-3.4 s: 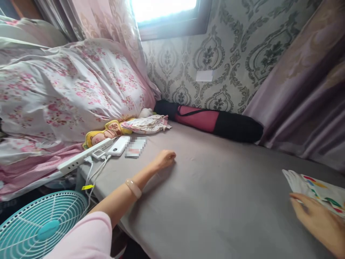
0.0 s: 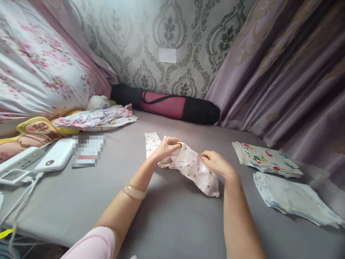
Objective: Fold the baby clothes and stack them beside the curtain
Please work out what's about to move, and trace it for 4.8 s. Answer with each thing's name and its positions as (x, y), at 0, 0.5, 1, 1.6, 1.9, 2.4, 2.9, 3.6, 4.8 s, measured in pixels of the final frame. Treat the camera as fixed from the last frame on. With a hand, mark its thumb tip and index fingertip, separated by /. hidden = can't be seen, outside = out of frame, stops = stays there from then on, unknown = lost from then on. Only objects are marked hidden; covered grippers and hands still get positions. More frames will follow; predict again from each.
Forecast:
pale pink patterned baby shirt: (186, 162) (181, 162) (182, 162) (187, 157) (189, 155) (191, 150) (188, 145) (189, 148) (194, 146)
left hand: (181, 145)/(183, 146) (180, 148)/(183, 148) (181, 149)/(180, 153) (167, 153)/(165, 148) (167, 147)/(164, 149) (166, 127)/(166, 128) (170, 114)/(168, 116) (186, 114)/(182, 116) (183, 107)/(180, 110)
right hand: (203, 156)/(200, 159) (183, 150)/(181, 146) (186, 150)/(184, 150) (200, 142)/(198, 145) (203, 142)/(201, 144) (215, 139)/(211, 137) (220, 135)/(218, 135) (215, 138)/(211, 138) (220, 121)/(218, 121)

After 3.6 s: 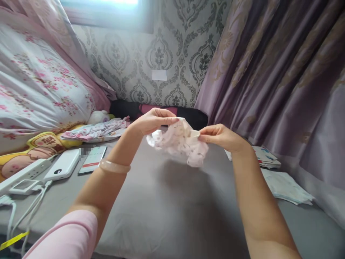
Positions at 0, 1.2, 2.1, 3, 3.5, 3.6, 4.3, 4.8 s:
pale pink patterned baby shirt: (178, 140) (184, 141) (185, 146) (187, 151) (170, 191) (170, 188) (173, 169) (174, 164)
left hand: (176, 118)/(173, 120) (173, 113)/(171, 116) (169, 116)/(169, 119) (151, 122)/(155, 115) (159, 142)/(158, 146) (160, 147)/(159, 150) (165, 141)/(164, 143) (166, 139)/(165, 141)
right hand: (197, 134)/(196, 135) (201, 122)/(201, 122) (204, 123)/(204, 124) (230, 136)/(223, 131) (199, 150)/(196, 152) (195, 154)/(193, 156) (190, 147)/(190, 149) (190, 144)/(191, 145)

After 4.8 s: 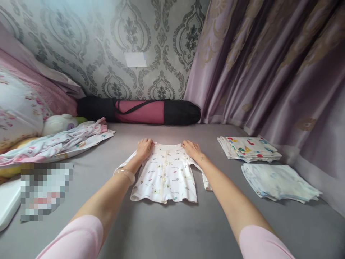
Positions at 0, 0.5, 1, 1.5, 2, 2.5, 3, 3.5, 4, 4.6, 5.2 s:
left hand: (153, 143)/(153, 144) (162, 152)/(159, 146) (157, 151)/(159, 146) (200, 207)/(197, 198) (197, 196)/(194, 198) (200, 191)/(200, 193) (186, 149)/(191, 148) (187, 147)/(188, 146) (187, 150)/(188, 146) (199, 199)/(200, 198) (199, 201)/(204, 202)
right hand: (183, 145)/(183, 146) (173, 151)/(178, 145) (184, 147)/(183, 144) (208, 183)/(209, 177) (225, 168)/(215, 164) (223, 165)/(222, 162) (224, 165)/(221, 161) (226, 161)/(223, 159) (226, 160)/(227, 157) (198, 165)/(193, 164) (199, 162)/(193, 162)

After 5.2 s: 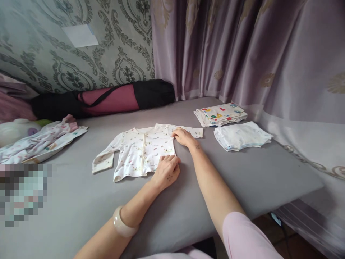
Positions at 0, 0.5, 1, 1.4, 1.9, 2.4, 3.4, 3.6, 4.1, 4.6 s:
pale pink patterned baby shirt: (144, 150) (147, 150) (146, 150) (152, 147) (150, 148) (152, 148) (147, 146) stops
left hand: (175, 166)/(180, 166) (187, 175)/(190, 174) (146, 170)/(152, 166) (104, 161)/(98, 164) (77, 160)/(85, 156) (86, 152)/(83, 151) (141, 178)/(136, 171) (137, 169)/(133, 173) (143, 161)/(147, 165) (136, 185)/(142, 184)
right hand: (176, 135)/(171, 137) (175, 134)/(170, 135) (153, 148)/(156, 138) (153, 147)/(156, 138) (153, 148)/(155, 138) (153, 148)/(155, 138) (148, 160)/(152, 163) (148, 154)/(152, 157) (146, 150)/(146, 152) (144, 167)/(146, 172)

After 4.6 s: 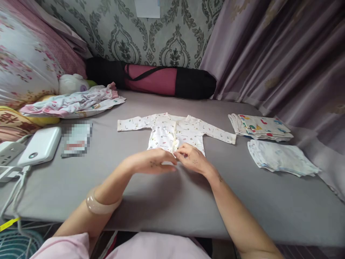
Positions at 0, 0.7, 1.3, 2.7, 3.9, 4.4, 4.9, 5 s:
left hand: (172, 168)/(175, 168) (152, 146)/(148, 148) (154, 146)/(151, 143) (153, 130)/(152, 133) (153, 129)/(151, 131) (149, 135)/(150, 130) (153, 143)/(148, 145) (152, 145)/(147, 147)
right hand: (176, 154)/(176, 159) (174, 152)/(170, 153) (174, 152)/(171, 152) (176, 135)/(177, 135) (179, 135)/(177, 135) (179, 133)/(178, 136) unknown

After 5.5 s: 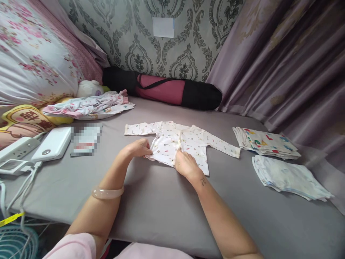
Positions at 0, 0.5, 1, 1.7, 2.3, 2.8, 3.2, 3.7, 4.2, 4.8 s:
pale pink patterned baby shirt: (178, 144) (178, 144) (179, 145) (179, 145) (179, 145) (179, 145) (179, 145) (181, 146) (184, 146) (193, 145)
left hand: (149, 154)/(149, 153) (150, 157)/(146, 156) (166, 160)/(164, 164) (183, 163)/(184, 152) (183, 164)/(184, 153) unknown
right hand: (181, 162)/(177, 158) (181, 155)/(180, 159) (171, 149)/(174, 140) (188, 134)/(189, 130) (186, 129)/(193, 125) (196, 132)/(203, 128) (208, 139)/(214, 137) (232, 150)/(232, 146) (231, 149)/(232, 150) (236, 143)/(234, 143)

